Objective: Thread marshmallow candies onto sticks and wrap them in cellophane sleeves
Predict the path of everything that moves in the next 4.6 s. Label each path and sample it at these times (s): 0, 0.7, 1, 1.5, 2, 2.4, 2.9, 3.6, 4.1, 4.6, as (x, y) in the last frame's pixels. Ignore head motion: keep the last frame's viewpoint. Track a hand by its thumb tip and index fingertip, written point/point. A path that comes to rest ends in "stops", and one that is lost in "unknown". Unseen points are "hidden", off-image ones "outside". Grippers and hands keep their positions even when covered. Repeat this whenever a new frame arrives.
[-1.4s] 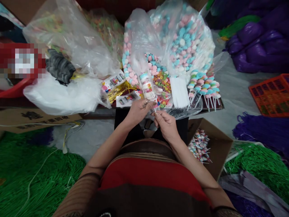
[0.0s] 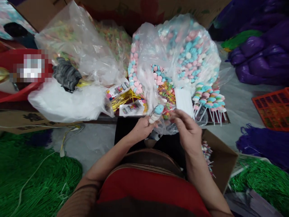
marshmallow skewer in printed cellophane sleeve: (156, 114) (162, 124) (160, 130) (158, 135) (158, 132) (148, 111) (154, 109) (158, 104) (174, 123) (164, 114)
left hand: (161, 120)/(158, 127) (170, 135)/(165, 142) (169, 141)/(165, 143) (162, 122)/(163, 127) (162, 120)/(163, 119) (141, 94)/(146, 98) (154, 102)/(155, 105) (165, 118)/(162, 123) (172, 138)/(168, 145) (161, 127)/(159, 134)
right hand: (172, 119)/(170, 112) (170, 119)/(166, 113) (166, 123)/(162, 120) (164, 124)/(161, 121) (164, 120)/(159, 120) (158, 129)/(155, 127) (157, 129)/(155, 133) (156, 129)/(155, 137) (187, 126)/(165, 117) (166, 116)/(157, 106)

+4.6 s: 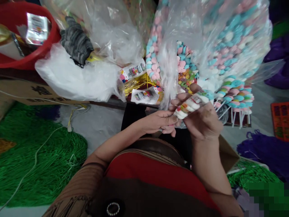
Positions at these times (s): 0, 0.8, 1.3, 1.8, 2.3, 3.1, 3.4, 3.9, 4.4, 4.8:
marshmallow skewer in printed cellophane sleeve: (191, 105) (127, 74) (128, 74) (143, 78) (142, 77) (147, 78) (161, 80) (184, 96) (175, 86) (172, 87)
gold twist tie: hidden hidden (152, 81) (148, 84) (144, 89) (148, 92) (157, 95) (168, 108) (166, 96) (168, 102)
left hand: (184, 120)/(176, 126) (132, 83)/(133, 92) (133, 83)/(134, 92) (145, 87)/(144, 93) (140, 82)/(138, 93) (145, 88)/(145, 96) (156, 91)/(153, 99) (170, 101)/(164, 115) (167, 95)/(161, 103) (175, 100)/(176, 93)
right hand: (199, 108)/(181, 95) (146, 84)/(148, 85) (152, 78)/(152, 81) (149, 86)/(148, 87) (148, 92)/(144, 89) (154, 94)/(151, 90) (158, 97)/(158, 99) (170, 108)/(165, 103) (169, 96)/(166, 100) (170, 99)/(168, 102)

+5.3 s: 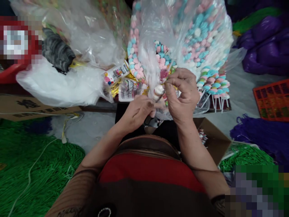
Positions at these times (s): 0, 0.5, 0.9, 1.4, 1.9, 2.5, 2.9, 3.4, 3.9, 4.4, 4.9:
marshmallow skewer in printed cellophane sleeve: (158, 92) (154, 94) (158, 127) (196, 138) hidden hidden hidden hidden hidden hidden hidden
gold twist tie: (164, 82) (156, 92) (165, 111) hidden hidden hidden hidden hidden hidden hidden hidden
printed cellophane sleeve: hidden hidden (134, 90) (134, 90) (136, 91) (144, 91) (152, 94) (162, 97) (175, 94) (163, 86) (158, 85)
left hand: (150, 98)/(163, 113) (146, 84)/(156, 106) (161, 121)/(170, 121) (161, 107)/(166, 103) (141, 84)/(139, 85) (141, 84)/(140, 86) (157, 96)/(153, 88) (160, 94)/(151, 103) (168, 97)/(159, 103) (161, 87)/(156, 90) (155, 85)/(149, 88)
right hand: (166, 85)/(161, 87) (157, 94)/(153, 96) (166, 109)/(166, 111) (206, 132)/(205, 134) (214, 135)/(215, 137) (175, 98)/(166, 98) (164, 95)/(163, 97) (168, 98)/(166, 99) (183, 92)/(180, 109) (198, 90)/(197, 91) (202, 89)/(199, 92)

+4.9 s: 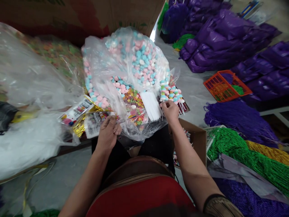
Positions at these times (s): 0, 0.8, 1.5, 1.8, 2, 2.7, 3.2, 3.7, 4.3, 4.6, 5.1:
printed cellophane sleeve: (118, 118) (111, 122) (117, 126) (119, 123) (121, 128) (106, 122) (111, 125) (112, 131) (112, 133) (113, 130) (112, 123)
pastel marshmallow skewer: (163, 95) (151, 113) (125, 110) (144, 99) (136, 102) (146, 116) (146, 113) (110, 127) (107, 132) (115, 121) (134, 105)
left hand: (115, 118)/(114, 119) (102, 121)/(107, 123) (117, 124)/(119, 124) (110, 121)/(112, 122) (116, 123)/(117, 123) (102, 118)/(101, 123) (105, 118)/(105, 123) (110, 123)/(109, 129) (112, 121)/(110, 124) (112, 122)/(110, 126) (107, 116)/(105, 122)
right hand: (163, 103)/(162, 104) (162, 122)/(160, 121) (138, 125)/(137, 125) (147, 120)/(147, 120) (146, 120)/(145, 121) (156, 125)/(155, 124) (156, 124)/(155, 124) (135, 128)/(131, 129) (132, 130)/(129, 130) (132, 128)/(132, 129) (144, 123)/(144, 123)

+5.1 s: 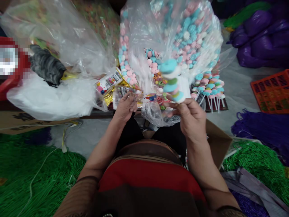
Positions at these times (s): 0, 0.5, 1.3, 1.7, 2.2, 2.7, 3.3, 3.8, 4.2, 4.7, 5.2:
printed cellophane sleeve: (141, 98) (141, 100) (141, 103) (144, 103) (146, 105) (146, 102) (151, 76) (157, 89) (156, 106) (150, 91) (148, 104)
pastel marshmallow skewer: (172, 83) (168, 107) (173, 110) (174, 111) (165, 111) (160, 108) (164, 102) (165, 104) (163, 117) (157, 104) (153, 111)
left hand: (137, 90)/(132, 96) (137, 91)/(132, 96) (137, 91)/(133, 95) (138, 95)/(135, 99) (141, 98)/(140, 102) (139, 94)/(142, 96) (165, 97)/(163, 91) (168, 112)/(164, 95) (188, 115)/(168, 109) (189, 131)/(175, 115) (154, 86)/(153, 105)
right hand: (179, 105)/(175, 106) (184, 117)/(181, 119) (192, 116)/(190, 116) (195, 115)/(191, 115) (183, 116)/(183, 116) (174, 118)/(173, 118) (173, 117)/(170, 115) (173, 123)/(166, 119) (170, 128)/(160, 126) (167, 129)/(157, 123) (161, 129)/(155, 123)

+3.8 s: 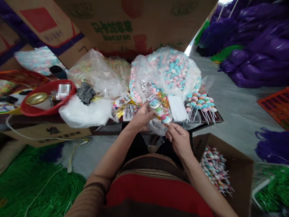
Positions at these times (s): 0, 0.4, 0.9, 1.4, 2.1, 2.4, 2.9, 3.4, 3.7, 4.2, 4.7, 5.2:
printed cellophane sleeve: (152, 99) (151, 108) (148, 102) (147, 109) (155, 103) (153, 101) (159, 107) (166, 110) (162, 109) (162, 111) (162, 110) (162, 106)
pastel marshmallow skewer: (159, 111) (158, 118) (153, 110) (152, 116) (157, 106) (153, 103) (159, 108) (165, 111) (162, 111) (162, 112) (162, 111) (162, 107)
left hand: (157, 110)/(158, 105) (166, 109)/(160, 112) (172, 122)/(166, 117) (149, 97)/(151, 110) (162, 116)/(158, 106) (160, 115)/(157, 114) (161, 120)/(161, 120) (162, 118)/(164, 118) (160, 120)/(162, 114) (160, 120)/(162, 112) (158, 117)/(160, 114) (157, 114)/(160, 113)
right hand: (168, 125)/(164, 125) (165, 128)/(159, 130) (163, 129)/(157, 127) (159, 131)/(155, 128) (162, 125)/(160, 119) (163, 126)/(160, 119) (163, 120)/(160, 118) (164, 122)/(162, 122) (163, 120)/(162, 117) (163, 120)/(162, 113) (162, 121)/(159, 116) (161, 117)/(159, 116)

